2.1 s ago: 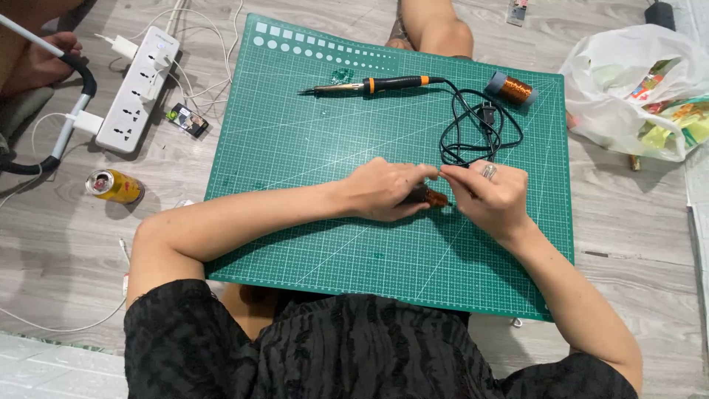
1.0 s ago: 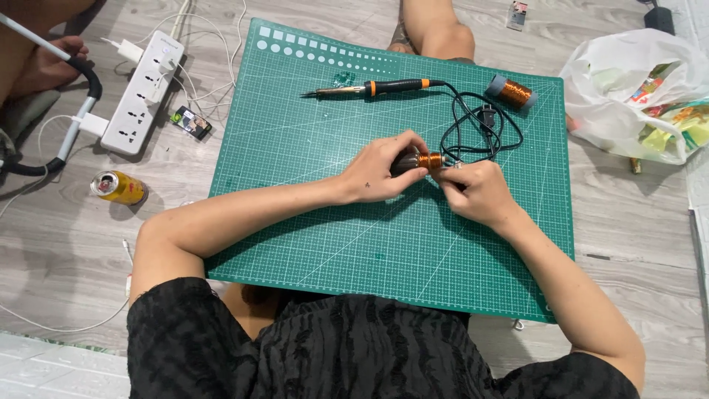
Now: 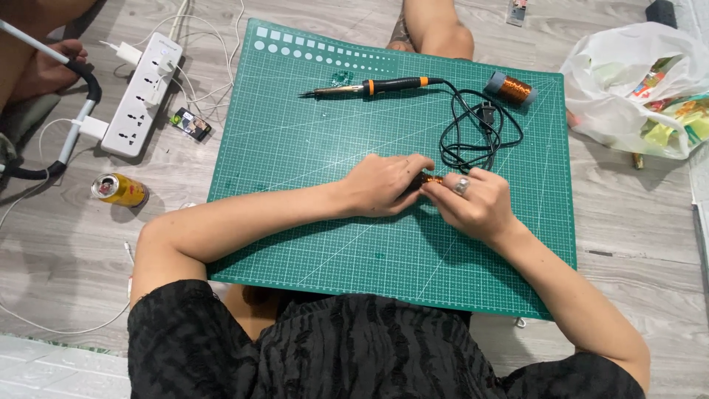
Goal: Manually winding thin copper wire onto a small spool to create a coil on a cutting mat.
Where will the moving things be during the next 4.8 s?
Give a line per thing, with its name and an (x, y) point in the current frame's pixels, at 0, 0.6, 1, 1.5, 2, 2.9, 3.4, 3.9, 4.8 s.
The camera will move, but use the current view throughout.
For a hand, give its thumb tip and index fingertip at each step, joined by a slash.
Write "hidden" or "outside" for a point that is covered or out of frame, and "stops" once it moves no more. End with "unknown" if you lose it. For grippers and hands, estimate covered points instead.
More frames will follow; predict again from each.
dark-handled tool with copper coil on its tip: (423, 180) (413, 162) (417, 171) (415, 158) (426, 196) (416, 165) (417, 166) (420, 171) (424, 181)
left hand: (420, 187)/(427, 166) (417, 174)/(417, 143) (419, 181)/(422, 156) (424, 169)/(422, 147) (427, 208)/(429, 190) (417, 172)/(425, 144) (422, 172)/(426, 148) (421, 180)/(429, 154) (426, 189)/(436, 167)
right hand: (429, 185)/(432, 189) (433, 177)/(433, 178) (435, 181)/(446, 191) (439, 176)/(435, 183) (443, 179)/(439, 182) (432, 180)/(428, 180) (430, 183)/(424, 179) (430, 187)/(425, 182) (447, 187)/(435, 187)

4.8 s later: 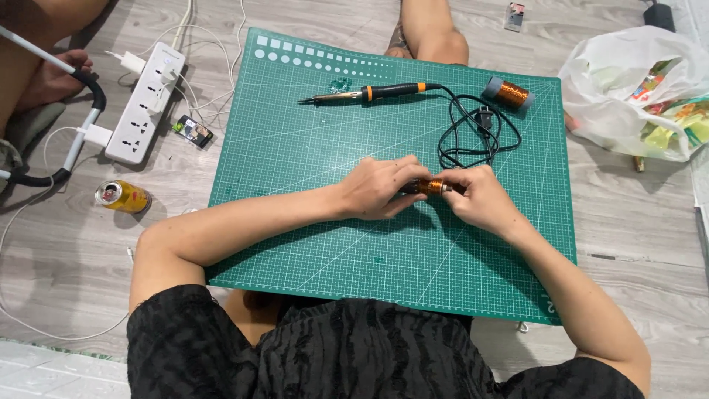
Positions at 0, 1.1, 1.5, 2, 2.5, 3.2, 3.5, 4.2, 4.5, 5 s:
dark-handled tool with copper coil on its tip: (421, 186) (425, 178) (418, 171) (422, 189) (427, 197) (418, 169) (418, 171) (419, 188) (416, 176) (415, 167)
left hand: (424, 194)/(433, 172) (424, 191)/(431, 168) (425, 185)/(429, 159) (429, 208)/(436, 187) (422, 203)/(422, 189) (424, 182)/(423, 157) (423, 179)/(426, 158) (423, 192)/(430, 168) (421, 181)/(426, 159) (420, 178)/(424, 151)
right hand: (444, 192)/(433, 191) (438, 183)/(437, 189) (443, 184)/(437, 185) (443, 177)/(440, 180) (440, 179)/(439, 181) stops

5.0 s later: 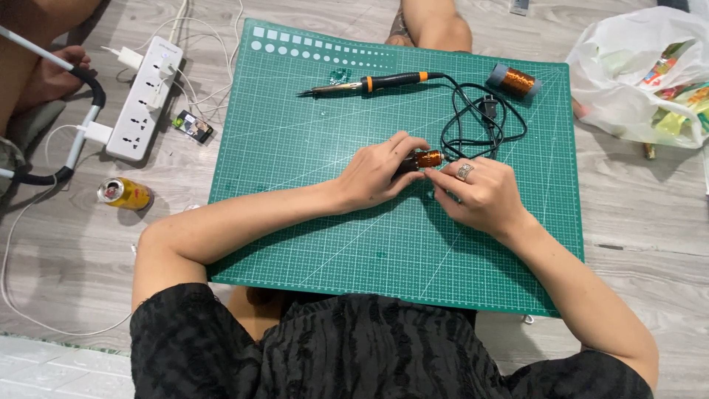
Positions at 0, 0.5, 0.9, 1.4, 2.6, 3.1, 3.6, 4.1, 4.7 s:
dark-handled tool with copper coil on its tip: (418, 161) (418, 162) (417, 160) (425, 197) (418, 168) (415, 159) (413, 156) (413, 155) (417, 176)
left hand: (423, 171)/(427, 144) (427, 170)/(431, 147) (426, 167)/(428, 147) (429, 203)/(432, 187) (424, 179)/(422, 152) (424, 167)/(421, 150) (421, 162)/(420, 148) (421, 161)/(420, 147) (425, 182)/(427, 165)

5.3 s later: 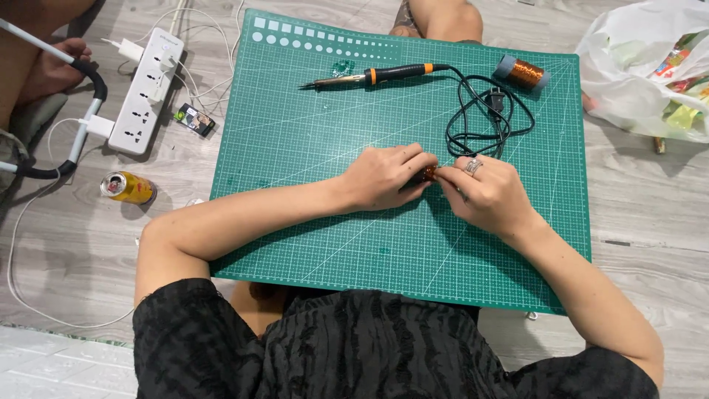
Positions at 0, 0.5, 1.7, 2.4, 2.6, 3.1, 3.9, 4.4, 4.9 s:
dark-handled tool with copper coil on its tip: (420, 176) (419, 160) (428, 184) (423, 170) (421, 160) (416, 147) (416, 163) (424, 184) (421, 171)
left hand: (430, 181)/(431, 159) (429, 171)/(434, 146) (431, 191)/(440, 174) (428, 174)/(429, 158) (427, 168)/(432, 150) (426, 152)/(429, 142) (423, 172)/(432, 158) (428, 190)/(435, 174) (422, 185)/(433, 160)
right hand: (443, 168)/(443, 172) (444, 170)/(439, 172) (454, 172)/(443, 170) (442, 168)/(444, 173) (439, 167)/(439, 174) (443, 165)/(438, 172) (445, 173)/(440, 178) (443, 158)/(440, 161) (444, 154)/(443, 156)

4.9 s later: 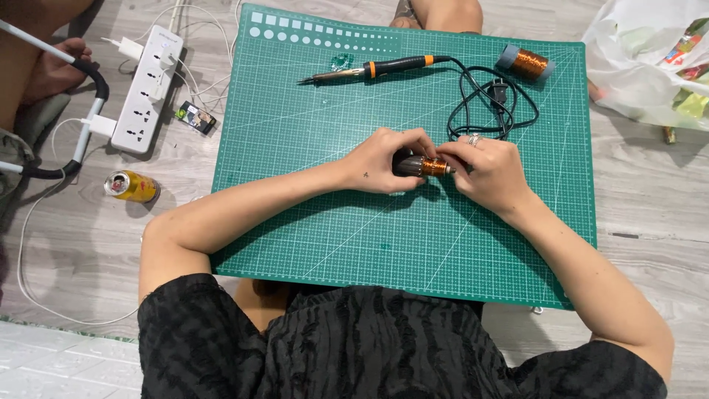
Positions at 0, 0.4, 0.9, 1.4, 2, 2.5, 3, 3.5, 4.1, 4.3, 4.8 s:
dark-handled tool with copper coil on its tip: (421, 166) (426, 182) (427, 173) (426, 156) (425, 158) (432, 158) (428, 149) (420, 144) (418, 145) (419, 145) (426, 150)
small copper wire bobbin: hidden hidden hidden (444, 184) (444, 179) (448, 175) (452, 163) hidden hidden hidden (463, 156)
left hand: (422, 181)/(433, 155) (425, 189)/(431, 175) (434, 175)/(430, 159) (430, 167)/(441, 130) (432, 169)/(441, 146) (435, 155)/(446, 156) (429, 146)/(439, 151) (423, 135)/(435, 141) (420, 132)/(431, 142) (421, 128)/(433, 140) (428, 141)/(437, 151)
right hand: (444, 149)/(443, 151) (444, 157)/(436, 155) (444, 158)/(446, 162) (449, 169)/(445, 169) (445, 169)/(443, 166) (439, 164)/(446, 166) (441, 156)/(439, 152) (439, 149)/(439, 148) (453, 144)/(452, 137) (449, 154)/(455, 141) (450, 147)/(447, 147)

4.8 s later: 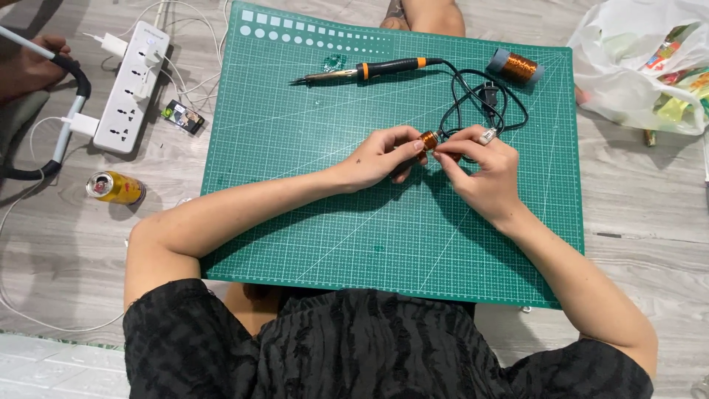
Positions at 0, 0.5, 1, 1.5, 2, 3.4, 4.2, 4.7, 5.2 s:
small copper wire bobbin: (453, 156) (466, 153) (468, 165) (470, 177) (484, 129) hidden (466, 195) (466, 195) hidden
left hand: (419, 141)/(428, 151) (425, 156)/(429, 162) (418, 145)/(426, 151) (408, 126)/(421, 135) (411, 128)/(420, 137) (418, 141)/(425, 148) (420, 148)/(424, 144) (418, 148)/(422, 136) (416, 141)/(416, 129)
right hand: (440, 147)/(438, 147) (452, 144)/(449, 146) (439, 168)/(439, 171) (447, 172)/(450, 178) (477, 127)/(478, 119) (448, 141)/(436, 150) (443, 151)/(437, 154) stops

